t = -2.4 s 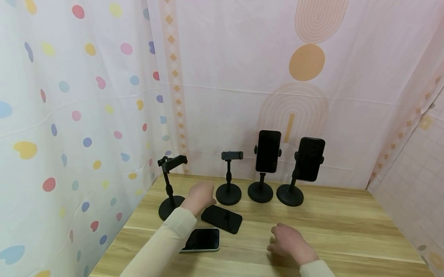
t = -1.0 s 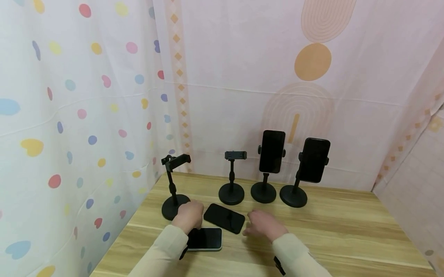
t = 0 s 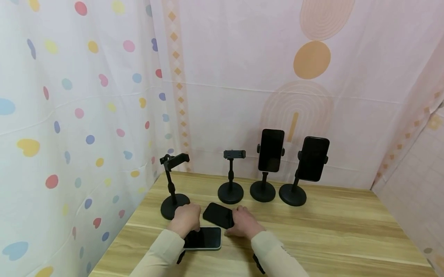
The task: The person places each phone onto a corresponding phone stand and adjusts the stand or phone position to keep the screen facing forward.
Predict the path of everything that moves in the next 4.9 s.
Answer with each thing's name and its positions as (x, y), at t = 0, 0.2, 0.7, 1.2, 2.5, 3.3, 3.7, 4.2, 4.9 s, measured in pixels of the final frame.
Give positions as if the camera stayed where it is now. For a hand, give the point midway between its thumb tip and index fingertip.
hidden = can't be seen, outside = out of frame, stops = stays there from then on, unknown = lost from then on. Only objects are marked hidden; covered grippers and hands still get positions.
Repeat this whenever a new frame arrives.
black smartphone: (222, 216) (223, 216) (222, 216) (225, 217) (234, 220) (241, 217) (241, 213) (245, 208) (245, 204)
left hand: (187, 224) (187, 224) (188, 224) (189, 224) (193, 224) (194, 223) (195, 221) (195, 219) (198, 217)
right hand: (219, 220) (218, 219) (219, 219) (222, 221) (231, 226) (237, 225) (238, 221) (238, 218) (237, 214)

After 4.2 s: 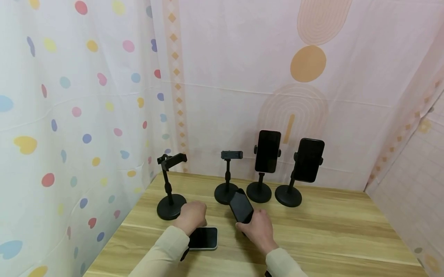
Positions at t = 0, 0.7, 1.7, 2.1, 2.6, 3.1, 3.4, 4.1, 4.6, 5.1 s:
black smartphone: (241, 209) (242, 204) (242, 198) (242, 195) (242, 192) (243, 188) (243, 186) (241, 180) (241, 177) (242, 172)
left hand: (192, 219) (195, 217) (198, 209) (200, 202) (203, 194) (206, 186) (208, 178) (214, 157) stops
right hand: (234, 218) (234, 214) (233, 206) (233, 203) (233, 200) (233, 195) (233, 193) (232, 188) (231, 185) (232, 181)

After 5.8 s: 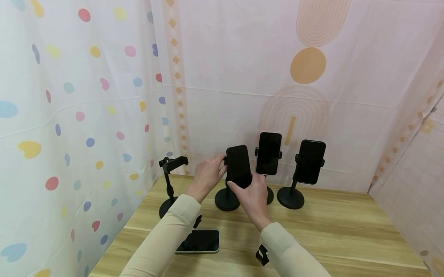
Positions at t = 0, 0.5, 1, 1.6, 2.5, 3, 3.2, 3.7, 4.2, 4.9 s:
right hand: (229, 175) (224, 170) stops

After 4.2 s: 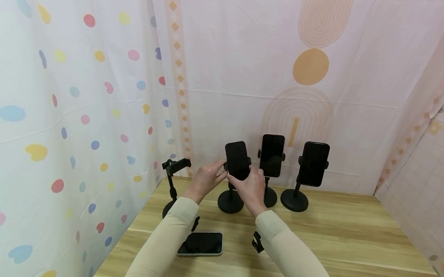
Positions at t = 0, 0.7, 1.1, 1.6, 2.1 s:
right hand: (227, 169) (226, 171) (226, 170) (227, 168) (231, 159)

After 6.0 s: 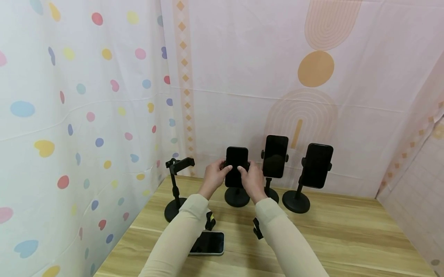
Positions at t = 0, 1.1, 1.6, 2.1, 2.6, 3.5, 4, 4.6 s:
left hand: (220, 162) (220, 162) (221, 163) (221, 164) (220, 170) (219, 182) (218, 185) (219, 191)
right hand: (232, 162) (233, 162) (234, 163) (234, 168) (235, 174) (241, 189) (250, 197) (256, 209)

